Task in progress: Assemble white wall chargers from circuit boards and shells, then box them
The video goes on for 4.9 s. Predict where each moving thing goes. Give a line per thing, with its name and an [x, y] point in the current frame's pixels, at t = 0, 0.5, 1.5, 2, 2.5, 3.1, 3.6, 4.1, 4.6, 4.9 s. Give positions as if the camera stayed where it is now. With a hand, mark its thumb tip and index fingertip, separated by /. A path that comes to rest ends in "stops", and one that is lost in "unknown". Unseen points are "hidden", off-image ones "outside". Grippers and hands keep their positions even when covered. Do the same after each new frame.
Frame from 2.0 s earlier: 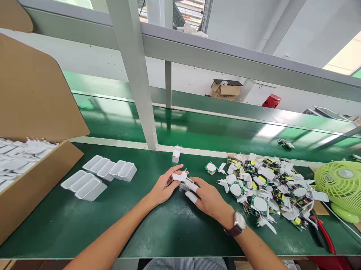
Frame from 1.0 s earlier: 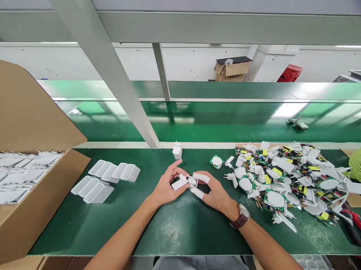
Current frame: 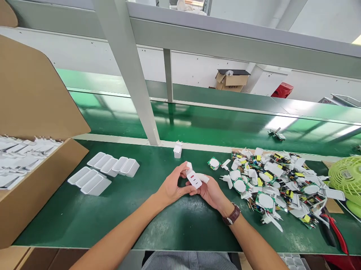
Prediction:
white wall charger: [193, 178] [194, 177] [194, 180] [166, 160] [171, 148] stops
white charger shell: [132, 168] [132, 168] [132, 168] [132, 168] [132, 168] [153, 172] [185, 174] stops
circuit board with white plug cap: [214, 164] [214, 164] [214, 164] [214, 164] [214, 164] [200, 175] [200, 177] [194, 177] stops
left hand: [193, 188]/[187, 163] [187, 176]/[191, 172] [198, 188]/[197, 184] [170, 166]/[165, 163] [171, 154]/[169, 149] [152, 176]/[145, 182] [190, 187]/[187, 164] [187, 184]/[186, 163] [185, 183]/[185, 163] unknown
right hand: [197, 175]/[190, 177] [193, 185]/[198, 166] [193, 190]/[194, 163] [192, 180]/[193, 174] [185, 161]/[185, 147] [206, 174]/[200, 173] [205, 184]/[201, 170] [198, 186]/[194, 169] [197, 184]/[193, 165] [197, 184]/[192, 165]

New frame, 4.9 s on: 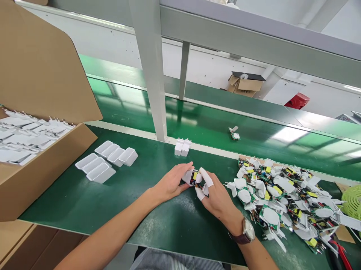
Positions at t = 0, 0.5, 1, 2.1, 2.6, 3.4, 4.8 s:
white charger shell: [188, 176] [189, 176] [192, 179] [194, 178] [193, 180] [195, 180] [196, 186]
right hand: [202, 187]/[199, 167] [203, 187]/[203, 165] [212, 150]/[213, 140] [200, 189]/[193, 176] [194, 187]/[189, 177] [197, 188]/[190, 178] [200, 181]/[195, 183]

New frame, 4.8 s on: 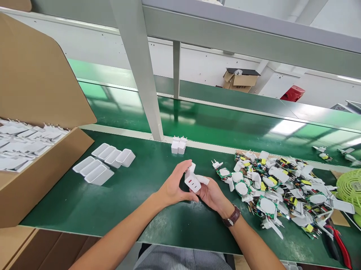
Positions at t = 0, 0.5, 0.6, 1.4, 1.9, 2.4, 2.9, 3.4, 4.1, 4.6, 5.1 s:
white charger shell: [193, 182] [192, 177] [196, 176] [197, 178] [186, 173] [165, 143] [166, 147] stops
white charger shell: [126, 157] [126, 157] [126, 157] [126, 157] [126, 157] [126, 157] [134, 159] [142, 160] [186, 175] stops
circuit board with white plug cap: [223, 173] [223, 173] [223, 173] [223, 173] [223, 173] [223, 173] [222, 174] [219, 176] [211, 191] [196, 177] [195, 176]
left hand: [196, 204]/[191, 162] [185, 173]/[183, 154] [186, 172]/[191, 162] [203, 173]/[199, 172] [189, 178]/[188, 165] [168, 146]/[163, 136] [150, 149]/[145, 138] [147, 166]/[138, 171] [191, 189]/[191, 169] [187, 182]/[190, 162] [186, 181]/[192, 163]
right hand: [196, 177]/[192, 179] [195, 181]/[195, 173] [195, 183]/[198, 170] [188, 188]/[196, 162] [191, 190]/[196, 164] [182, 162]/[184, 145] [202, 163]/[204, 147] [220, 177]/[219, 179] [215, 201]/[213, 182] [204, 186]/[200, 171] [203, 185]/[198, 173]

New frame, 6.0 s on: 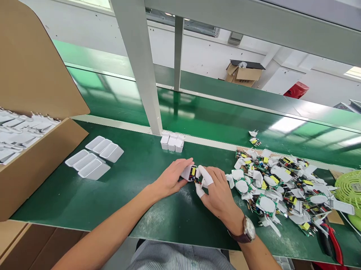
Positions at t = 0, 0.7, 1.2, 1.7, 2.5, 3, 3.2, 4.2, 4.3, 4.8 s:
white charger shell: [187, 172] [187, 171] [188, 171] [188, 172] [191, 172] [194, 175] [194, 174] [194, 173] [195, 174] [194, 177]
circuit board with white plug cap: [195, 173] [196, 173] [197, 172] [196, 174] [191, 167] [191, 170] [191, 170] [189, 171] [191, 168] [190, 173]
left hand: [187, 178]/[193, 160] [189, 177]/[192, 159] [190, 177]/[193, 159] [190, 179]/[193, 162] [187, 169]/[189, 156] [192, 183]/[187, 154] [195, 166]/[200, 151] [241, 161]/[239, 155] [236, 152]/[235, 150] [192, 189]/[187, 153]
right hand: [204, 182]/[198, 168] [204, 180]/[198, 166] [205, 179]/[200, 165] [203, 182]/[198, 169] [195, 177]/[194, 167] [198, 178]/[192, 168] [196, 178]/[190, 170] [195, 181]/[193, 176] [197, 181]/[193, 176] [197, 181]/[191, 174]

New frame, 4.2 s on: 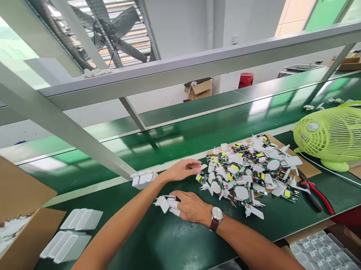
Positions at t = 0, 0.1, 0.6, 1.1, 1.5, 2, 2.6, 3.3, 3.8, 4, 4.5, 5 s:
white charger shell: [171, 202] [172, 203] [167, 207] [164, 207] [164, 207] [163, 208] [163, 208] [166, 206] [166, 203] [165, 203] [165, 205] [124, 192]
left hand: [200, 171]/[201, 165] [186, 167]/[191, 164] [160, 222]/[150, 189] [153, 201]/[155, 192] [153, 205]/[154, 196] [151, 207]/[152, 196] [171, 217]/[161, 197] [171, 213]/[164, 193] [164, 211]/[168, 203] [165, 211]/[167, 204] [165, 214]/[167, 206] [125, 196]/[127, 188]
right hand: [172, 209]/[170, 206] [174, 209]/[170, 206] [173, 210]/[163, 206] [171, 211]/[164, 204] [172, 212]/[167, 202] [173, 212]/[164, 204] [168, 201]/[167, 205] [170, 209]/[171, 198] [171, 214]/[170, 192] [171, 214]/[170, 191] [173, 215]/[170, 192] [169, 209]/[166, 191]

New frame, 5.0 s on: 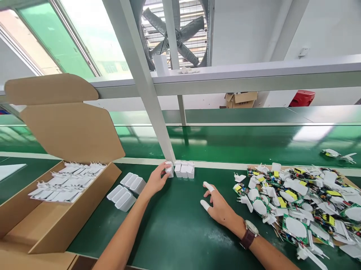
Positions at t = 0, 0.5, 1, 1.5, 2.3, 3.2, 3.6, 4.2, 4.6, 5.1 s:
white charger shell: [139, 186] [148, 184] [159, 182] [197, 195] [199, 195] [199, 195] [199, 195] [202, 198] [203, 196] [205, 197]
circuit board with white plug cap: [239, 187] [239, 187] [229, 174] [208, 200] [205, 192] [205, 193] [205, 191] [204, 195] [198, 190] [202, 191]
left hand: [169, 173]/[170, 167] [153, 176]/[152, 167] [161, 184]/[157, 189] [207, 205]/[199, 194] [200, 201]/[200, 181] [201, 200]/[201, 181] [201, 200]/[201, 181] [204, 206]/[204, 183] [197, 193]/[198, 177] [201, 197]/[194, 175]
right hand: [205, 201]/[204, 183] [215, 187]/[212, 173] [237, 180]/[227, 178] [225, 209]/[216, 194] [215, 201]/[206, 188] [215, 202]/[207, 186] [215, 201]/[208, 185] [212, 203]/[206, 189] [208, 202]/[200, 193] [209, 200]/[202, 193]

